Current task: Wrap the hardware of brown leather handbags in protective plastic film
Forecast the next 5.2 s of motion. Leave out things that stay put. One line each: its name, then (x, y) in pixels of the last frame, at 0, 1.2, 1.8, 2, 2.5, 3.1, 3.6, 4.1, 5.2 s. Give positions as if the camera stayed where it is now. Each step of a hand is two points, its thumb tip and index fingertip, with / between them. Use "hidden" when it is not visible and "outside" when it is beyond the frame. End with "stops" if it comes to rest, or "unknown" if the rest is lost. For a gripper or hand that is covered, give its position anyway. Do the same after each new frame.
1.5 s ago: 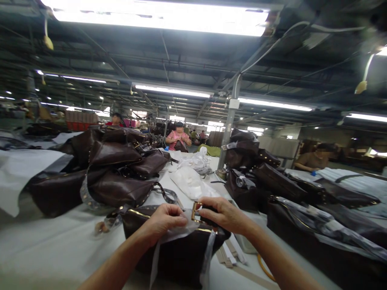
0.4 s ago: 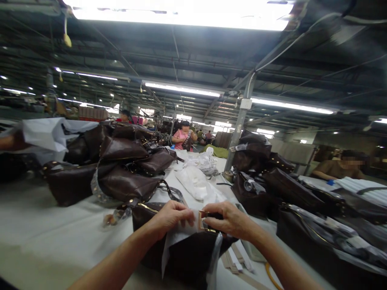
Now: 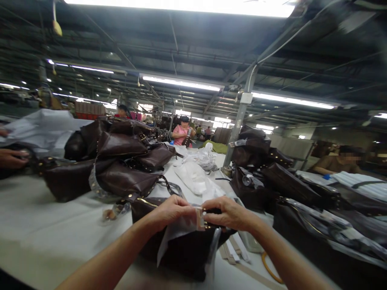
brown leather handbag: (181, 243) (181, 246) (186, 244) (186, 245) (183, 247) (173, 249) (175, 255) (179, 254) (152, 211)
translucent plastic film sleeve: (178, 226) (184, 231) (187, 226) (189, 225) (182, 231) (178, 244) (173, 244) (176, 242) hidden
left hand: (199, 213)/(196, 222) (210, 219)/(203, 226) (216, 217)/(217, 213) (209, 214)/(209, 219) (203, 224)/(202, 234) (198, 237)/(202, 238) (196, 232)/(198, 237) (201, 223)/(206, 228) (198, 225)/(200, 215)
right hand: (206, 219)/(203, 224) (218, 223)/(216, 225) (221, 219)/(212, 217) (221, 221)/(212, 215) (217, 222)/(209, 216) (213, 221)/(205, 215) (211, 239)/(201, 216) (214, 235)/(205, 215) (206, 236)/(195, 216)

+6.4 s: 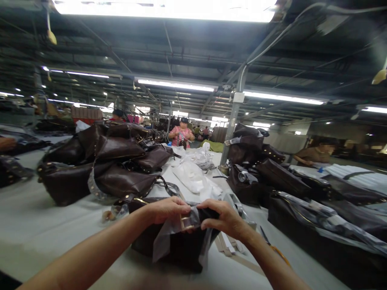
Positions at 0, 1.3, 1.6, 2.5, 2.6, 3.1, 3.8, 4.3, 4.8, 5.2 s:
brown leather handbag: (173, 240) (178, 240) (178, 241) (180, 240) (181, 244) (182, 242) (178, 247) (174, 247) (179, 246) (184, 245)
translucent plastic film sleeve: (172, 226) (170, 234) (167, 238) (172, 226) (173, 227) (174, 230) (178, 234) (176, 247) (175, 236) (170, 237)
left hand: (193, 211)/(195, 224) (197, 215)/(196, 213) (194, 217)/(191, 221) (194, 207)/(186, 211) (197, 207)/(187, 212) (199, 207)/(194, 214) (198, 210)/(199, 230) (197, 237)/(195, 239) (203, 212)/(196, 220) (196, 229)/(197, 226)
right hand: (200, 229)/(197, 211) (205, 209)/(198, 205) (203, 209)/(200, 214) (200, 201)/(203, 214) (201, 202)/(203, 214) (201, 206)/(202, 216) (212, 227)/(203, 227) (206, 241)/(200, 244) (200, 226)/(197, 217) (199, 224)/(197, 226)

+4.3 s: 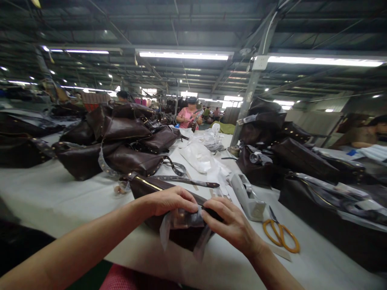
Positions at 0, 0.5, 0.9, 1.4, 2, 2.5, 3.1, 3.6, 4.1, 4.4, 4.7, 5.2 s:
brown leather handbag: (174, 219) (179, 218) (185, 218) (183, 218) (183, 218) (183, 218) (185, 218) (186, 217) (180, 218) (173, 217) (175, 216) (182, 221)
translucent plastic film sleeve: (176, 220) (176, 209) (171, 210) (168, 217) (172, 227) (173, 224) (172, 217) (173, 215) (184, 216) (184, 221) (188, 221) (189, 211)
left hand: (198, 212)/(196, 213) (205, 188)/(199, 196) (197, 205)/(199, 202) (197, 202)/(200, 198) (197, 197)/(202, 193) (197, 199)/(205, 192) (198, 197)/(205, 192) (201, 195)/(205, 194) (202, 202)/(202, 208) (203, 208)/(201, 210) (205, 209)/(205, 208) (212, 203)/(209, 204)
right hand: (207, 216)/(201, 218) (202, 202)/(199, 193) (202, 200)/(199, 201) (201, 196)/(200, 198) (202, 196)/(202, 197) (206, 197)/(204, 202) (203, 198)/(207, 196) (223, 195)/(221, 185) (223, 209)/(208, 199) (224, 212)/(207, 205) (222, 213)/(207, 202) (226, 211)/(216, 193)

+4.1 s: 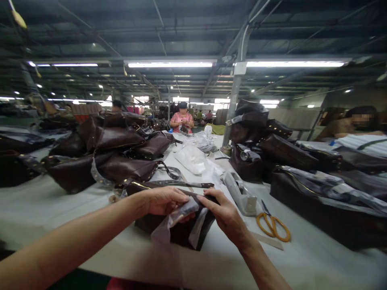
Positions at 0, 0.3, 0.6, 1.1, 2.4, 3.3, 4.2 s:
brown leather handbag: (173, 219) (167, 219) (168, 219) (176, 223) (175, 226) (169, 223) (163, 219)
translucent plastic film sleeve: (177, 217) (177, 221) (181, 221) (182, 212) (195, 215) (199, 192) (193, 203)
left hand: (192, 201)/(194, 207) (193, 207)/(193, 209) (197, 208)/(197, 207) (202, 202)/(200, 203) unknown
right hand: (214, 206)/(199, 198) (214, 209)/(198, 204) (213, 211)/(198, 201) (217, 208)/(206, 191) (216, 211)/(216, 201) (210, 197)/(215, 185) (211, 199)/(210, 190)

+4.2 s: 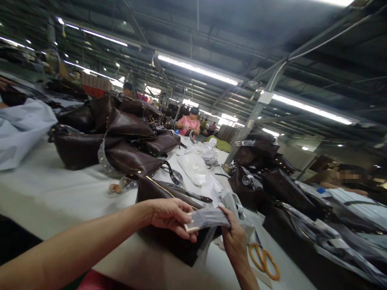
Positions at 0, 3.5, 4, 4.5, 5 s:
brown leather handbag: (172, 226) (166, 203) (161, 195) (161, 191) (171, 194)
left hand: (194, 222)/(198, 223) (161, 157)/(164, 160) (152, 158)/(157, 159) (154, 154)/(157, 157) (159, 155)/(167, 150)
right hand: (222, 218)/(220, 208) (205, 200)/(200, 181) (180, 168)/(179, 162) (220, 156)/(220, 153) (279, 148)/(272, 152)

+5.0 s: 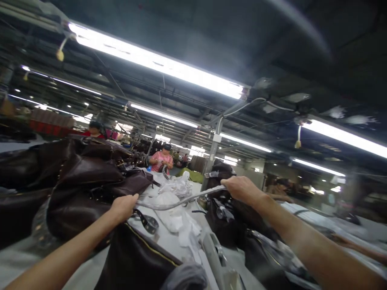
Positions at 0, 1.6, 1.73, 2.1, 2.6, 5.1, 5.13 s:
brown leather handbag: (139, 262) (126, 277) (126, 278) (117, 279) (119, 281) outside outside
left hand: (127, 208)/(136, 199) (123, 216)/(122, 223) (122, 219)/(123, 225) (113, 220)/(118, 222) (120, 227)/(121, 229) (136, 233)/(132, 235) (136, 230)/(132, 233)

